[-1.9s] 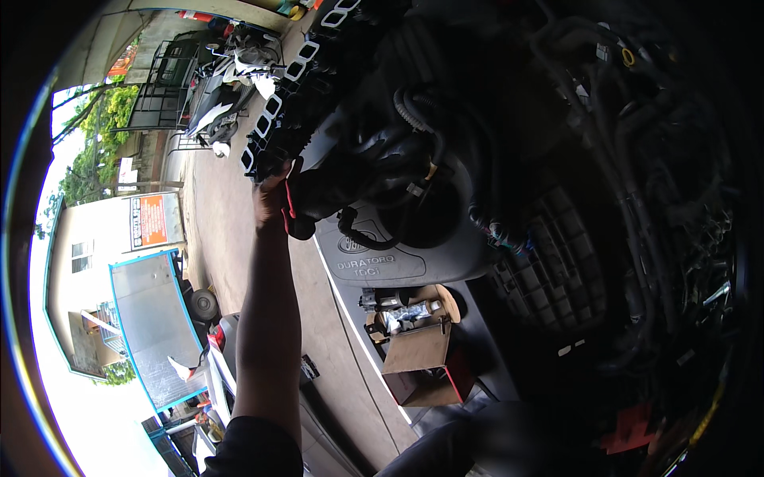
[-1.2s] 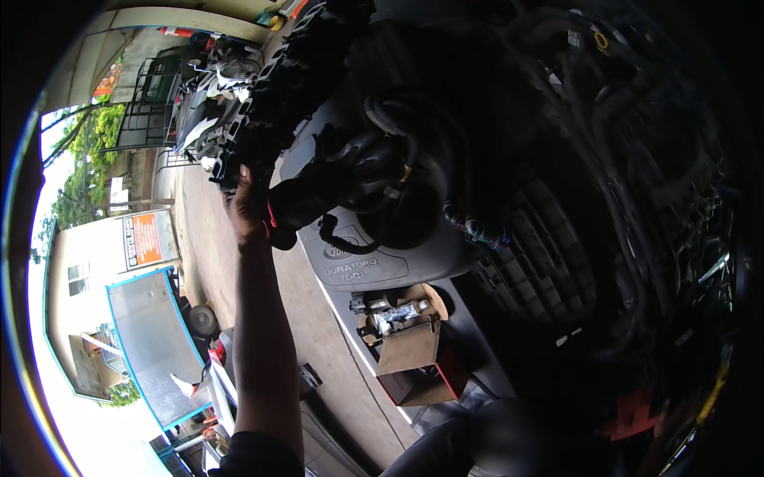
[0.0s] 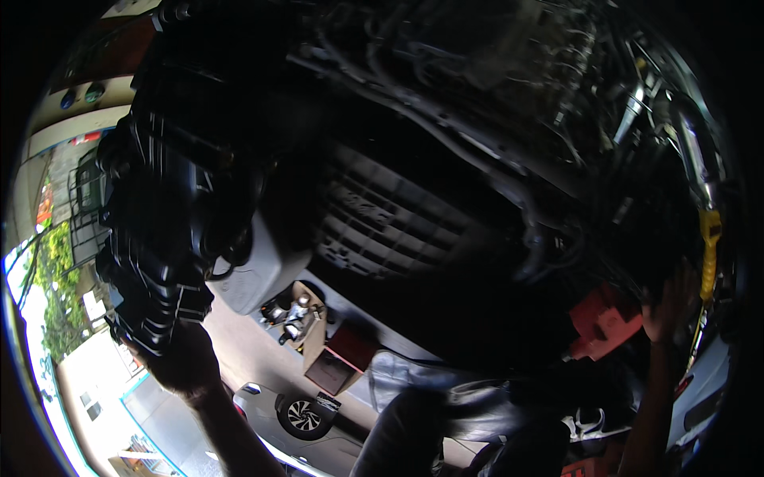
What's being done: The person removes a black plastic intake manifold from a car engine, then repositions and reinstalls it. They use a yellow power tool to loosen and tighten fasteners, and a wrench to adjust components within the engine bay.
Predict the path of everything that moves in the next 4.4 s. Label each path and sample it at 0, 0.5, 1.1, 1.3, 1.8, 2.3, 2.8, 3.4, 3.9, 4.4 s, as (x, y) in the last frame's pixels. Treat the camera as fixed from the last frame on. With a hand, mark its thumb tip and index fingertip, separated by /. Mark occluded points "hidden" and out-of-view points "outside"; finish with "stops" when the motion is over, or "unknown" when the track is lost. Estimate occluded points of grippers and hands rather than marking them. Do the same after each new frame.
black plastic intake manifold: (179, 161) (348, 191) (394, 189) (404, 195) (438, 206) (485, 234) (497, 248) (499, 257) (521, 289) (552, 275)
left hand: (129, 334)/(128, 296) (212, 357)/(225, 315) (256, 342)/(272, 305) (263, 342)/(282, 308) (286, 342)/(308, 308) (314, 345)/(340, 318) (332, 339)/(361, 308) (321, 360)/(345, 332) (343, 379)/(375, 353) (363, 366)/(397, 343)
right hand: (651, 285)/(676, 263) (643, 286)/(664, 270) (641, 289)/(668, 264) (640, 295)/(670, 267) (639, 300)/(670, 273) (640, 295)/(671, 270) (644, 295)/(676, 261) (636, 298)/(670, 266) (637, 303)/(668, 268) (668, 300)/(679, 253)

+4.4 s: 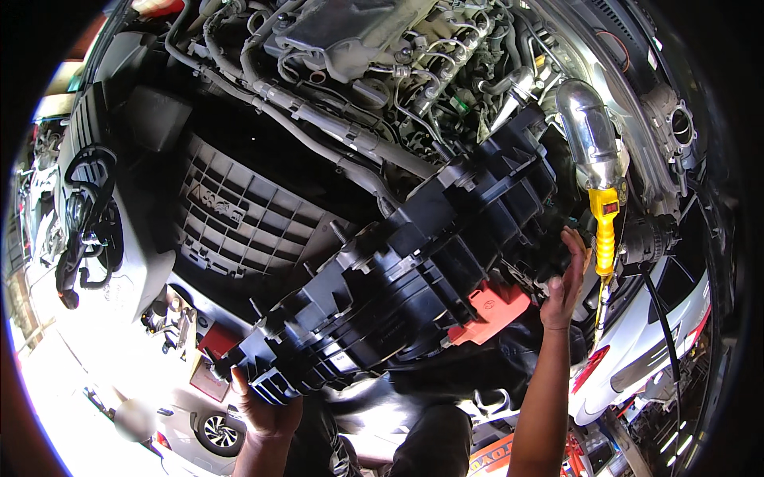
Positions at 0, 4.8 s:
black plastic intake manifold: (412, 262) (513, 258)
left hand: (226, 365)/(257, 340) (361, 9)/outside
right hand: (555, 279)/(567, 234) (530, 329)/(521, 294)

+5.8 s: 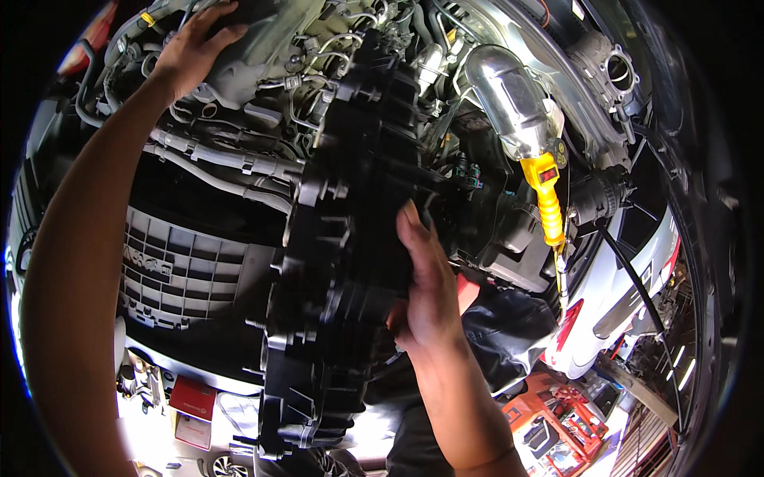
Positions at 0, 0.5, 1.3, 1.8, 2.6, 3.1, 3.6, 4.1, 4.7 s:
black plastic intake manifold: (344, 244) (340, 220) (365, 181) (380, 155) (366, 151) (359, 160) (343, 166) (337, 177) (334, 154)
right hand: (418, 209)/(392, 196) (421, 157)/(366, 161) (415, 169)/(383, 149) (420, 157)/(386, 140) (410, 141)/(380, 119) (410, 145)/(380, 125) (407, 147)/(376, 128) (400, 224)/(371, 204) (475, 248)/(495, 208)

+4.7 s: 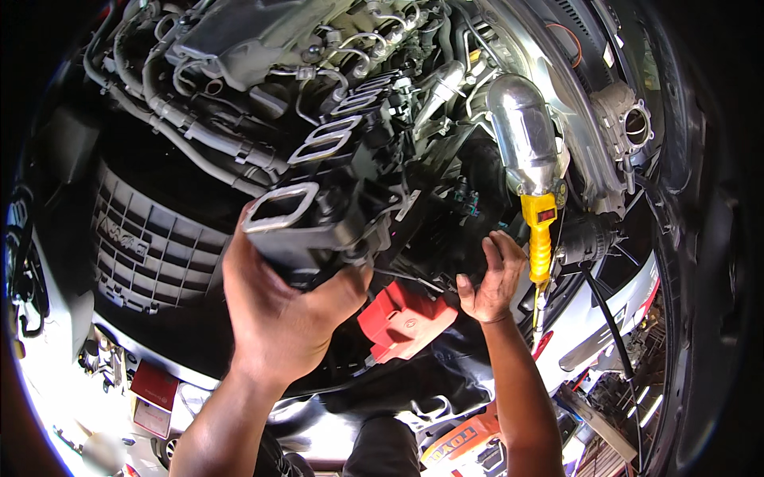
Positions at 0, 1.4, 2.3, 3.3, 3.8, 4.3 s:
black plastic intake manifold: (340, 161) (369, 128) (360, 137) (354, 134) stops
left hand: (361, 267)/(325, 210) (388, 220)/(347, 167) (371, 237)/(336, 183) (357, 223)/(326, 171) stops
right hand: (460, 274)/(486, 238) (449, 280)/(475, 240) (453, 278)/(477, 239) (451, 195)/(454, 177) (449, 132)/(438, 92) (457, 151)/(446, 118)

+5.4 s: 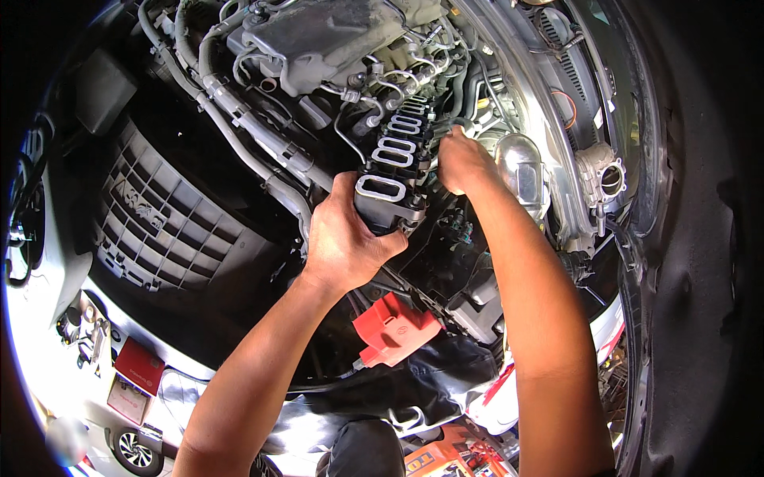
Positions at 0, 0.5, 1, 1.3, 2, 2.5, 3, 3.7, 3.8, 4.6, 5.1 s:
black plastic intake manifold: (396, 157) (406, 152) (408, 147) (398, 153) (412, 156) (410, 149) (409, 142) (406, 143) (405, 141) (392, 148) (398, 147)
left hand: (393, 234)/(364, 185) (401, 230)/(371, 180) (395, 218)/(374, 170) (391, 225)/(369, 175) (403, 225)/(383, 177) (408, 214)/(388, 173) (420, 205)/(395, 167) (418, 211)/(394, 167) (408, 214)/(394, 176) unknown
right hand: (460, 175)/(453, 155) (459, 165)/(455, 156) (468, 174)/(477, 148) (457, 290)/(475, 264) (446, 293)/(468, 266) (444, 294)/(467, 267) (454, 295)/(479, 266) (455, 143)/(415, 152) (458, 146)/(418, 149) (422, 152)/(404, 152) (418, 159)/(407, 167)

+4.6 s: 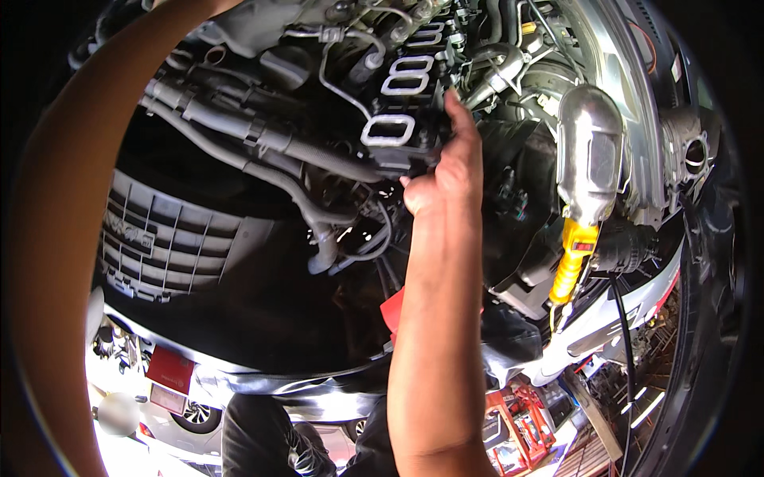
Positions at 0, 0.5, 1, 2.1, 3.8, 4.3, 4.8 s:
black plastic intake manifold: (412, 89) (419, 88) (433, 85) (421, 88) (424, 84) (426, 74) (434, 73)
right hand: (453, 93)/(429, 93) (448, 103)/(436, 113) (470, 103)/(454, 98) (442, 82)/(459, 105) (446, 77)/(468, 107) (453, 90)/(436, 89) (473, 92)/(441, 82)

